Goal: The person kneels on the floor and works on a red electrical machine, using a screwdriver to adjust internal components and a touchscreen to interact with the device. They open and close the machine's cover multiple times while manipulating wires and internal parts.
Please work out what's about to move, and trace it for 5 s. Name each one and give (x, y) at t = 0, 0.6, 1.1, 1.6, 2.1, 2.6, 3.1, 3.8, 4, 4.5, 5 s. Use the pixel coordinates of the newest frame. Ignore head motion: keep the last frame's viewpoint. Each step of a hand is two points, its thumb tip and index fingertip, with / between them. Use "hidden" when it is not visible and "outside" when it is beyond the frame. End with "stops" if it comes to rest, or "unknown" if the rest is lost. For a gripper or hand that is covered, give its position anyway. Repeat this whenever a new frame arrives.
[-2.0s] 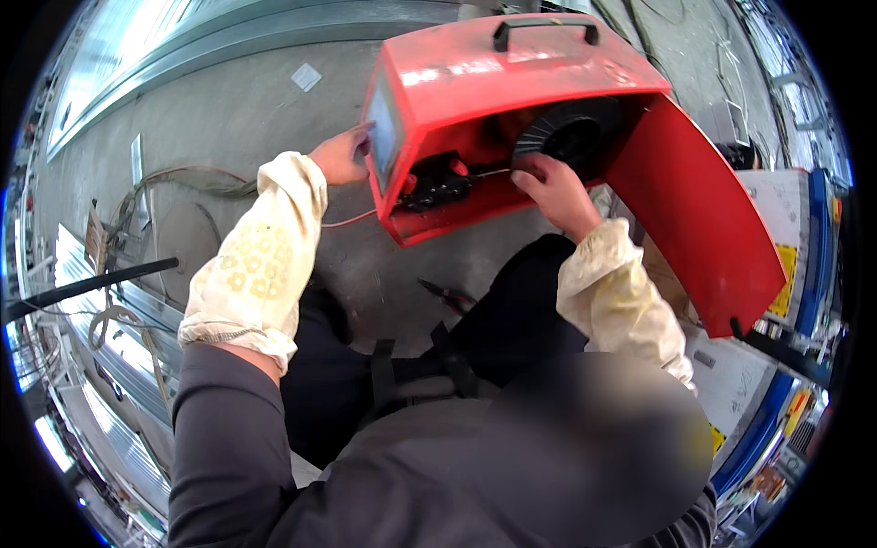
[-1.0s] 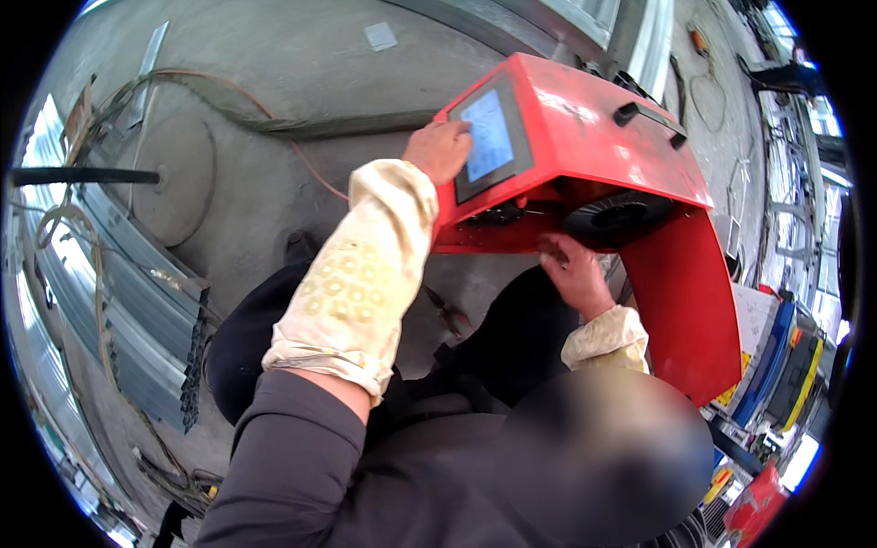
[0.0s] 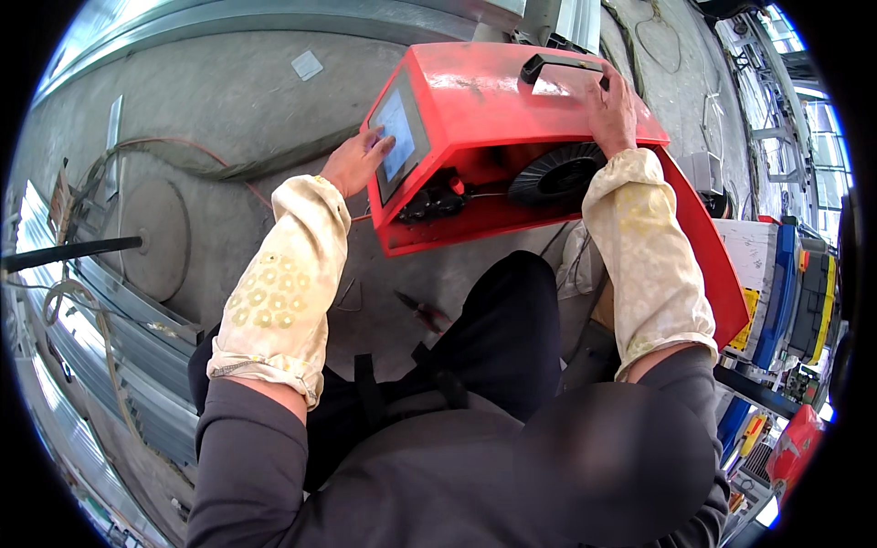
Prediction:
red machine side door: (706, 267) (706, 267) (664, 248) (663, 250) (629, 278) (560, 323) (546, 334) (523, 282) (518, 277) hidden hidden
left hand: (388, 141)/(378, 128) (404, 190)/(376, 128) (396, 192)/(370, 128) (402, 210)/(376, 144) (404, 237)/(382, 189) (421, 285)/(401, 238) (431, 288)/(411, 237) (425, 287)/(408, 229) (417, 282)/(406, 229) (418, 280)/(408, 234) (391, 233)/(389, 226)
right hand: (586, 77)/(600, 59) (614, 95)/(626, 80) (705, 248)/(708, 236) (703, 255)/(703, 255) (665, 296)/(667, 294) (600, 330)/(604, 327) (602, 326)/(603, 321) (573, 273)/(548, 258) (565, 261)/(544, 243) (539, 281)/(546, 269) (483, 197)/(487, 173)

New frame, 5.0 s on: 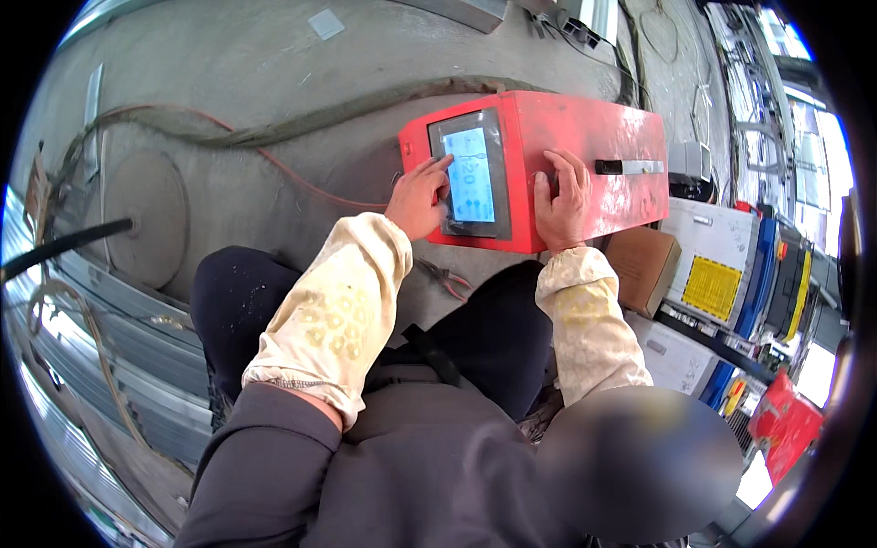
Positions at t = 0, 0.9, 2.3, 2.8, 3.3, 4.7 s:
left hand: (439, 204)/(438, 197) (441, 200)/(447, 198) (489, 191)/(464, 180) (500, 186)/(466, 159) (499, 191)/(477, 174) (345, 415)/(331, 391)
right hand: (542, 176)/(548, 155) (544, 168)/(548, 151) (548, 159)/(551, 144) (555, 152)/(557, 137) (554, 150)/(557, 135) (526, 194)/(525, 175)

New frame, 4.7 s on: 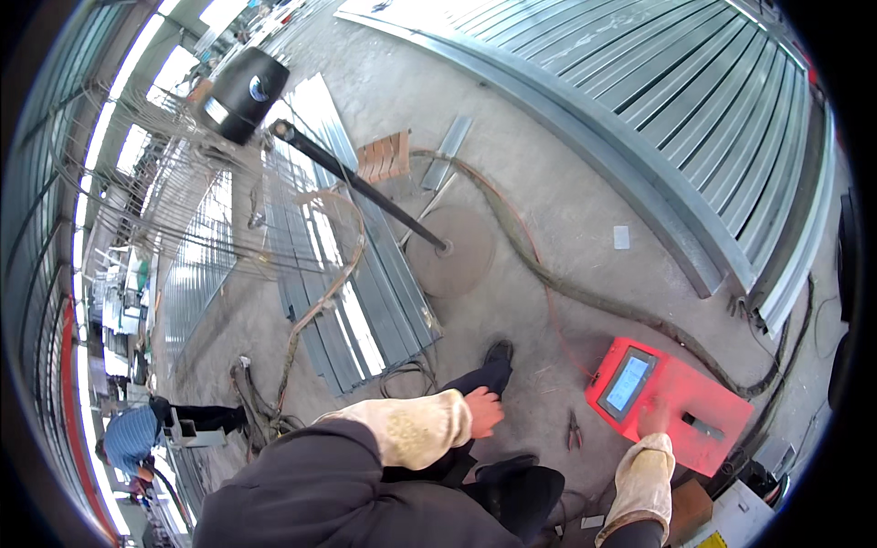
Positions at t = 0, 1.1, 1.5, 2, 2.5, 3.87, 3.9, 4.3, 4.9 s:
welding torch with green sleeved cable: (329, 295) (329, 295) (329, 295) (329, 295) (329, 295) (323, 383) (330, 381) (275, 385) (252, 406)
left hand: (489, 432)/(494, 417) (161, 465)/(169, 453) (84, 442)/(82, 426) (112, 427)/(113, 416) (287, 402)/(290, 406) (251, 367)/(250, 365) (245, 365)/(244, 362) (216, 361)/(232, 361) (181, 341)/(183, 343)
right hand: (646, 410)/(654, 400) (427, 438)/(439, 431) (339, 450)/(354, 444) (340, 427)/(350, 424) (335, 422)/(342, 419) (269, 358)/(277, 362) (262, 346)/(265, 351) (209, 334)/(208, 338) (225, 386)/(221, 389)

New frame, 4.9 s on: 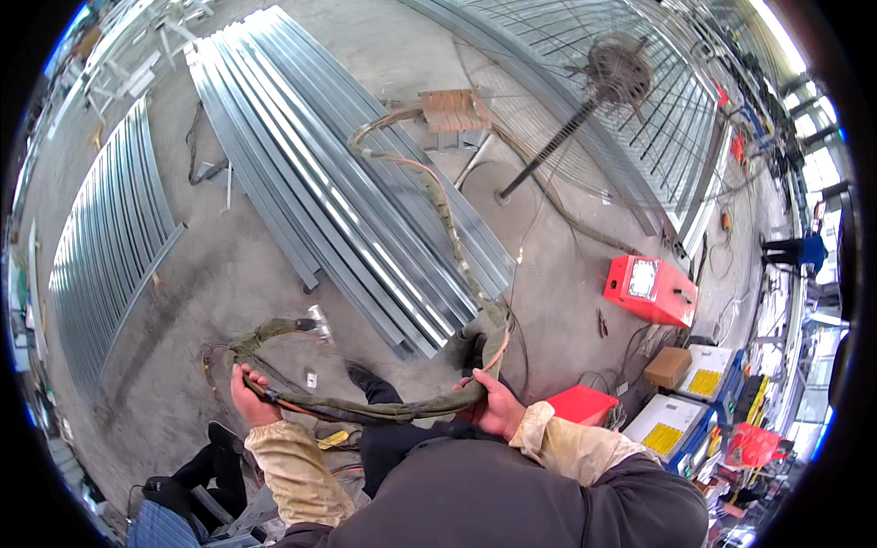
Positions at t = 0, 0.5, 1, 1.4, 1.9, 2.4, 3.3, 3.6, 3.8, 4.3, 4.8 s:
welding torch with green sleeved cable: (370, 411) (349, 364) (490, 389) (578, 502) (612, 495) (575, 506) (640, 446) (696, 383) (669, 314) (650, 282) (690, 336)
left hand: (234, 365)/(240, 367) (443, 463)/(415, 388) (473, 528)/(522, 483) (488, 477)/(502, 463) (514, 448)/(520, 433) outside (528, 393)/(531, 388) (696, 344)/(681, 355) (707, 321)/(693, 325) (688, 298)/(684, 281) (679, 346)/(682, 333)
right hand: (476, 372)/(464, 382) (510, 381)/(517, 389) (586, 364)/(570, 358) (692, 500)/(689, 486) (731, 518)/(733, 507) (725, 427)/(723, 414) (727, 427)/(724, 412) (708, 385)/(707, 370) (676, 355)/(670, 343) (697, 322)/(680, 316) (691, 326)/(691, 332)

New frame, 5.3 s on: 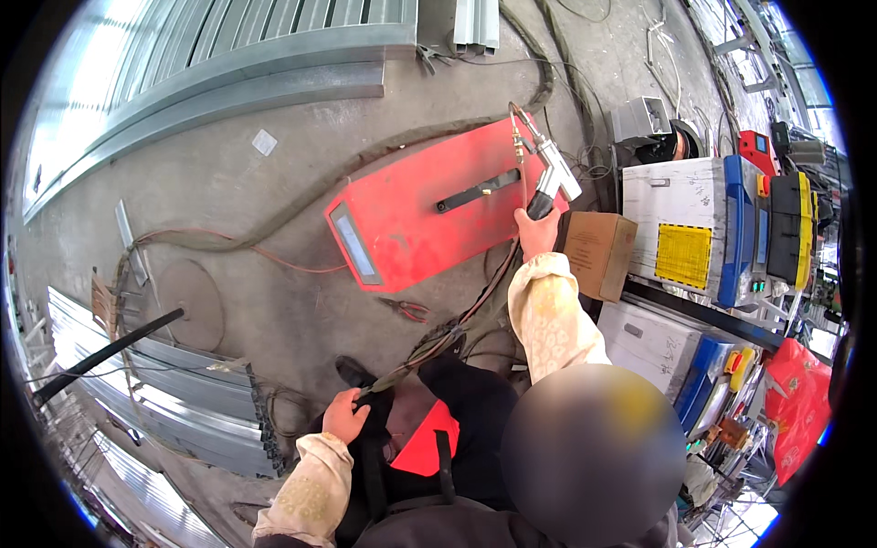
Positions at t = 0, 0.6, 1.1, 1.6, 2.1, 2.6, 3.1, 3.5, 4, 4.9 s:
welding torch with green sleeved cable: (521, 240) (517, 224) (518, 219) (521, 200) (528, 196) (523, 207) (493, 274) (479, 293) stops
left hand: (367, 408)/(358, 390) (364, 315)/(358, 301) (351, 273)/(347, 268) (359, 265)/(357, 260) (360, 266)/(362, 263) (367, 271)/(360, 264) (366, 292)/(352, 260) (364, 283)/(353, 247) (361, 282)/(351, 248) (363, 282)/(348, 256)
right hand: (521, 210)/(543, 209) (532, 198)/(566, 194) (540, 187)/(576, 186) (550, 181)/(588, 182) (554, 179)/(594, 183) (550, 185)/(589, 187) (530, 188)/(548, 184) (526, 230)/(523, 219) (373, 292)/(371, 275) (382, 276)/(375, 277)

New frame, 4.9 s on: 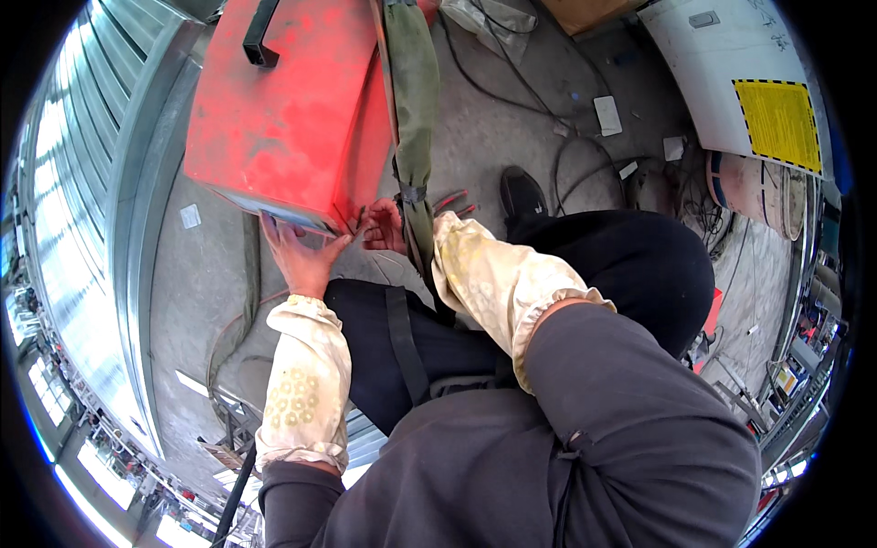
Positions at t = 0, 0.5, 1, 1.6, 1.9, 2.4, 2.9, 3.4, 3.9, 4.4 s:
red machine side door: (370, 144) (405, 180) (410, 158) (414, 179) (417, 148) (424, 87) (424, 87) (465, 65) (456, 100) (484, 86)
welding torch with green sleeved cable: (414, 103) (414, 103) (414, 103) (414, 103) (408, 131) (376, 99) (385, 94) (384, 87) stops
right hand: (371, 208)/(364, 217) (419, 194)/(406, 217) (429, 202)/(419, 226) (446, 219)/(427, 240) (426, 246)/(405, 237) (375, 228)/(383, 191) (399, 177)/(389, 177) (465, 145)/(457, 137) (494, 134)/(499, 113) (506, 152)/(500, 135)

